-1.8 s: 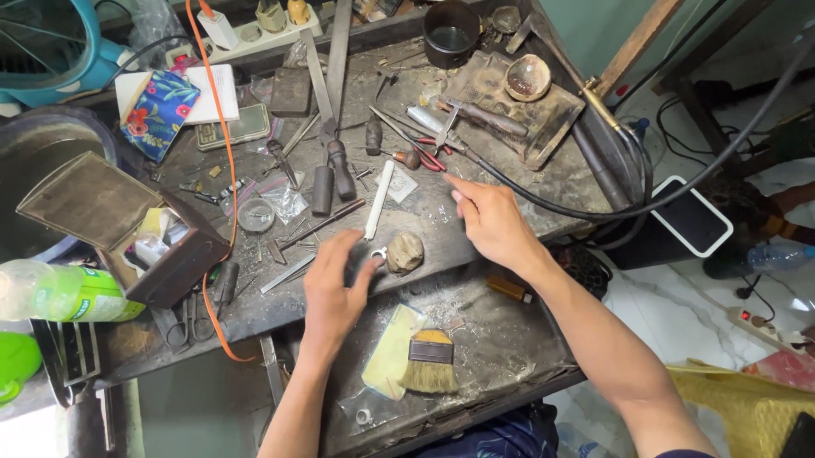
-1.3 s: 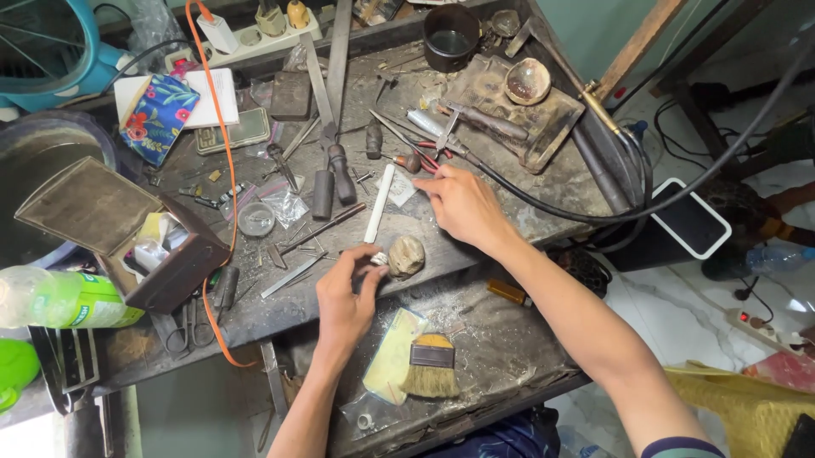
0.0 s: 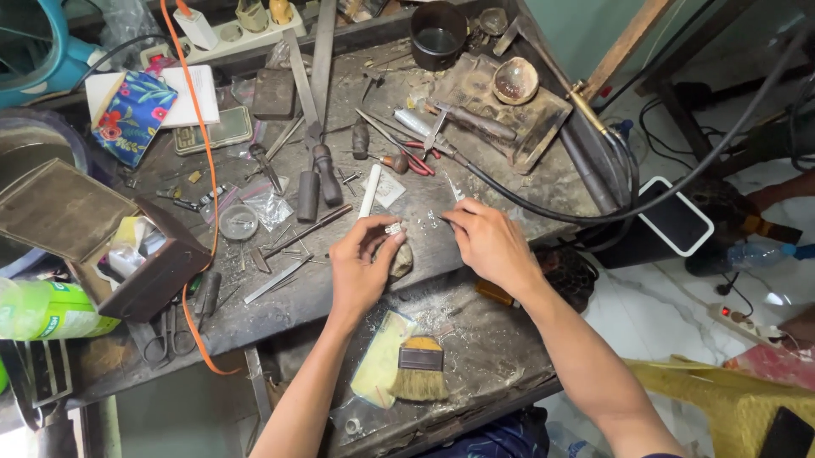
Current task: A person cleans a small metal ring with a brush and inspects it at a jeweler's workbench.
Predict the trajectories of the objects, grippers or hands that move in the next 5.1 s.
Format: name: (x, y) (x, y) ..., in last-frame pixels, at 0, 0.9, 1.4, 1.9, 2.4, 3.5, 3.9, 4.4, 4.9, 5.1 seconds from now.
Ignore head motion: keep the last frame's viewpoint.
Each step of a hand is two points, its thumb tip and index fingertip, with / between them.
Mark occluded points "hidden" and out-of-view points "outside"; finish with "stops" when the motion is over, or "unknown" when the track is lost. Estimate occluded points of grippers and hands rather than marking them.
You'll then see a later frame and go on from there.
right hand: (455, 227)/(445, 221) (448, 226)/(440, 224) (452, 227)/(444, 225) (450, 227)/(443, 227) (456, 225)/(450, 224) (457, 227)/(448, 225) (457, 226)/(449, 225) (454, 224)/(442, 222) (456, 221)/(444, 218) (440, 204)/(424, 199)

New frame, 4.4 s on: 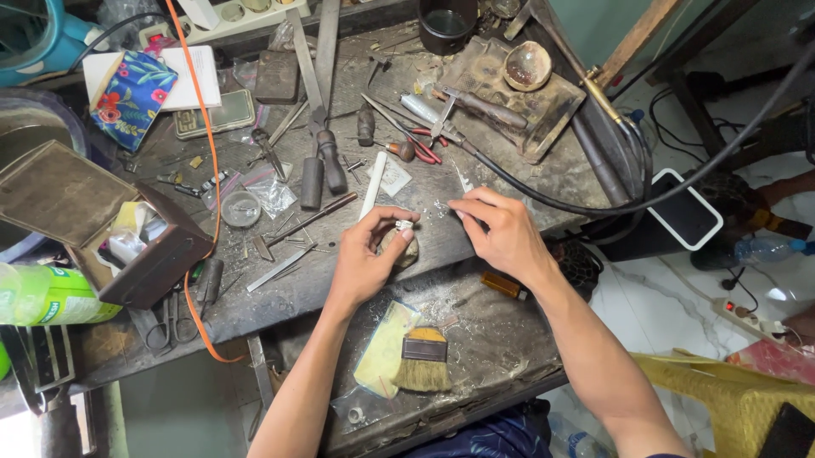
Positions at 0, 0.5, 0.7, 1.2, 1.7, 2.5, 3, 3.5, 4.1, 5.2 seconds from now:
small clear plastic packet of stones: (393, 178) (393, 178) (393, 178) (397, 182) (414, 180) stops
right hand: (461, 212)/(449, 210) (463, 209)/(450, 206) (447, 191)/(430, 186) (422, 193)/(406, 190) (448, 187)/(431, 187) (439, 185)/(413, 175) (470, 219)/(456, 212) (464, 217)/(453, 214) stops

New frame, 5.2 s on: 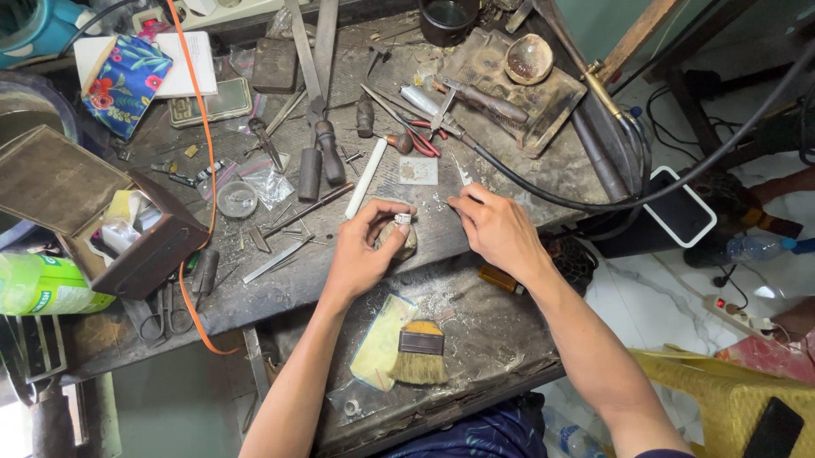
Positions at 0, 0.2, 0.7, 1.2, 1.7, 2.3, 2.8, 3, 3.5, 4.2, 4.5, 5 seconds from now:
right hand: (461, 212)/(453, 209) (462, 209)/(452, 206) (440, 223)/(429, 220) (427, 227)/(409, 221) (430, 230)/(411, 222) (431, 230)/(410, 223) (432, 232)/(411, 224) (431, 232)/(409, 223) (435, 229)/(410, 222) (437, 230)/(418, 236) (437, 227)/(424, 240) (442, 230)/(428, 238)

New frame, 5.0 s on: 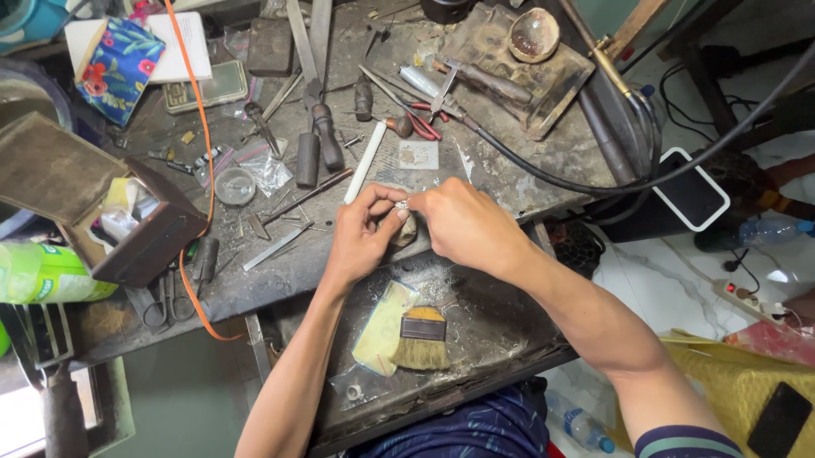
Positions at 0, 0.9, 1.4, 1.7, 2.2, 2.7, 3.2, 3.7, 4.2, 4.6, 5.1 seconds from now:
right hand: (442, 215)/(428, 223) (445, 166)/(427, 162) (450, 176)/(424, 163) (460, 182)/(447, 179) (455, 191)/(446, 186) (456, 191)/(445, 187) (446, 198)/(428, 194) (431, 209)/(409, 201) (433, 214)/(412, 207) (433, 216)/(413, 212) (436, 217)/(415, 213)

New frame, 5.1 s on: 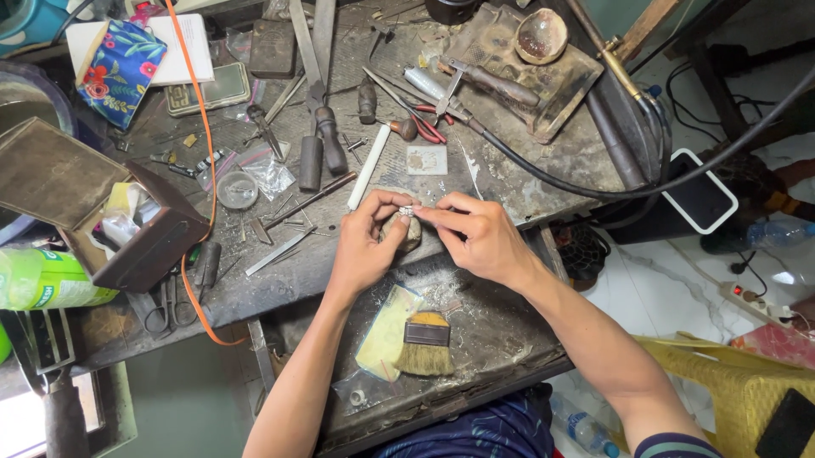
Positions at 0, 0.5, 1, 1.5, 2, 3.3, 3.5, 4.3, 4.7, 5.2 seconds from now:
right hand: (439, 221)/(418, 217) (442, 219)/(416, 216) (440, 221)/(413, 217) (440, 222)/(415, 217) (438, 222)/(416, 217) (452, 176)/(436, 172) (443, 165)/(429, 163) (442, 225)/(419, 218) stops

